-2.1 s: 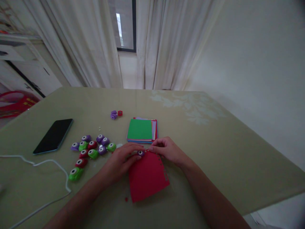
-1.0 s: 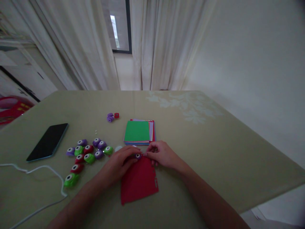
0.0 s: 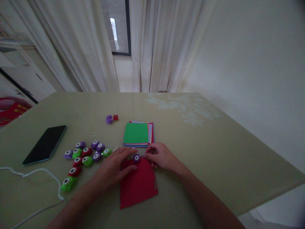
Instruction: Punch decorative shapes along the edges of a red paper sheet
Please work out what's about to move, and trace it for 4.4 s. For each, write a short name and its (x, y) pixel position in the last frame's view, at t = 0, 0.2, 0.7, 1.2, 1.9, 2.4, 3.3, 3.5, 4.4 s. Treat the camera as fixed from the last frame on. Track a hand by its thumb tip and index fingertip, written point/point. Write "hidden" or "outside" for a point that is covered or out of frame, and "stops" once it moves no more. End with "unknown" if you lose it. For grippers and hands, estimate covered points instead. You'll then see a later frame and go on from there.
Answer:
left hand: (134, 165)/(138, 152) (133, 163)/(138, 155) (136, 168)/(139, 151) (138, 167)/(141, 151) (133, 162)/(141, 155) (138, 153)/(139, 148) (139, 154)/(138, 155) stops
right hand: (143, 156)/(146, 157) (145, 152)/(147, 153) (139, 162)/(136, 155) (139, 162)/(136, 159) (141, 162)/(137, 161) (140, 151)/(140, 152) (135, 164)/(137, 155) (135, 157)/(136, 153) (135, 157)/(134, 155)

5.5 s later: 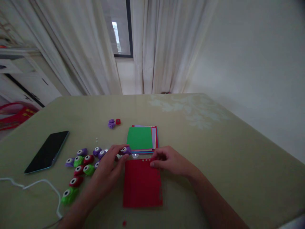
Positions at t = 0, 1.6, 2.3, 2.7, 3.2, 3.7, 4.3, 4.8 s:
red paper sheet: (142, 183) (148, 173) (147, 195) (152, 198) (150, 194) (148, 191) (139, 189) (140, 193)
purple craft punch: (125, 151) (112, 159) stops
purple craft punch: (112, 125) (111, 127) (133, 163) (135, 163) (134, 163) (135, 165) stops
left hand: (127, 154)/(129, 147) (117, 130)/(119, 127) (134, 161)/(137, 160) (136, 161)/(135, 163) (136, 164)/(136, 162) (138, 168)/(137, 161) (137, 167)/(136, 162) (137, 168)/(136, 164)
right hand: (150, 166)/(153, 165) (155, 153)/(157, 155) (149, 164)/(153, 167) (150, 162)/(155, 166) (150, 161)/(155, 166) (148, 160)/(151, 164) (145, 164)/(149, 165) (144, 165)/(149, 166)

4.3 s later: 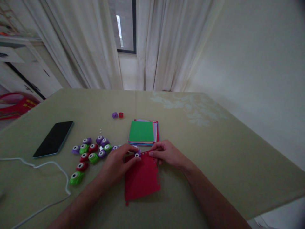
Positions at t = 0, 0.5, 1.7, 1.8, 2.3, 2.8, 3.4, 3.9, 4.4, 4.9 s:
red paper sheet: (142, 176) (142, 179) stops
left hand: (139, 157)/(138, 152) (139, 158)/(138, 154) (138, 162)/(139, 158) (138, 162)/(139, 158) (136, 162)/(139, 158) (137, 162)/(139, 158) (136, 167)/(140, 155) (139, 166)/(140, 154) (136, 164)/(141, 162) (134, 149)/(139, 147)
right hand: (147, 154)/(150, 156) (146, 156)/(150, 157) (147, 160)/(148, 161) (147, 159)/(148, 161) (147, 160)/(148, 161) (147, 159)/(148, 161) (147, 159)/(148, 159) (150, 154)/(150, 154) (146, 157)/(142, 156) (138, 156)/(141, 155)

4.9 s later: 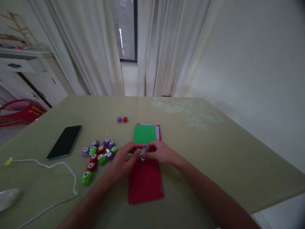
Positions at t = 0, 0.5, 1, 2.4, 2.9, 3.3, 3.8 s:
red paper sheet: (145, 180) (145, 180) (145, 180) (146, 185) stops
left hand: (140, 150)/(144, 148) (138, 152)/(143, 150) (143, 150)/(148, 148) (140, 167)/(143, 161) (141, 165)/(144, 163) stops
right hand: (143, 157)/(145, 156) (142, 158)/(146, 158) (144, 158)/(148, 159) (148, 166)/(149, 159) stops

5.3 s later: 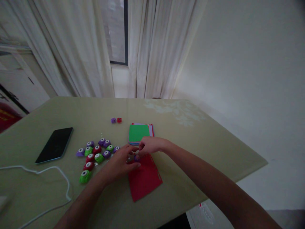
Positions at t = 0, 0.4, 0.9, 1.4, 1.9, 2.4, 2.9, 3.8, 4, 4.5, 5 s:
left hand: (139, 163)/(141, 151) (138, 159)/(140, 146) (136, 167)/(137, 155) (131, 162)/(133, 158) (132, 166)/(131, 161) (130, 163)/(129, 165) (130, 160)/(128, 165) stops
right hand: (138, 159)/(143, 156) (138, 158)/(142, 156) (137, 159)/(139, 156) (136, 160)/(137, 155) (135, 160)/(135, 157) (136, 160)/(134, 159) (137, 160)/(134, 158) (136, 161)/(137, 160) stops

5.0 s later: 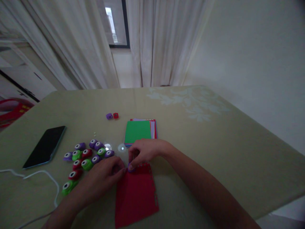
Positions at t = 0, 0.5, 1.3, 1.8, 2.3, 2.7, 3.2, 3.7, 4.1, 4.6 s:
purple craft punch: (131, 168) (131, 168) (131, 168) (131, 167) (131, 167) (130, 167) (132, 166) (132, 166) (131, 168) (136, 157)
left hand: (124, 169)/(121, 174) (124, 168)/(121, 174) (124, 168)/(121, 174) (125, 168)/(122, 173) (125, 168)/(122, 173) (125, 168)/(123, 173) (125, 167)/(123, 171) (124, 167)/(123, 172) (124, 168)/(123, 171) (126, 176)/(123, 175)
right hand: (129, 172)/(133, 166) (129, 171)/(133, 166) (130, 172)/(133, 166) (130, 172)/(133, 166) (130, 171)/(133, 165) (131, 172)/(139, 167) (130, 173)/(138, 162) (131, 171)/(141, 163) (129, 165)/(132, 159) (135, 160)/(135, 156)

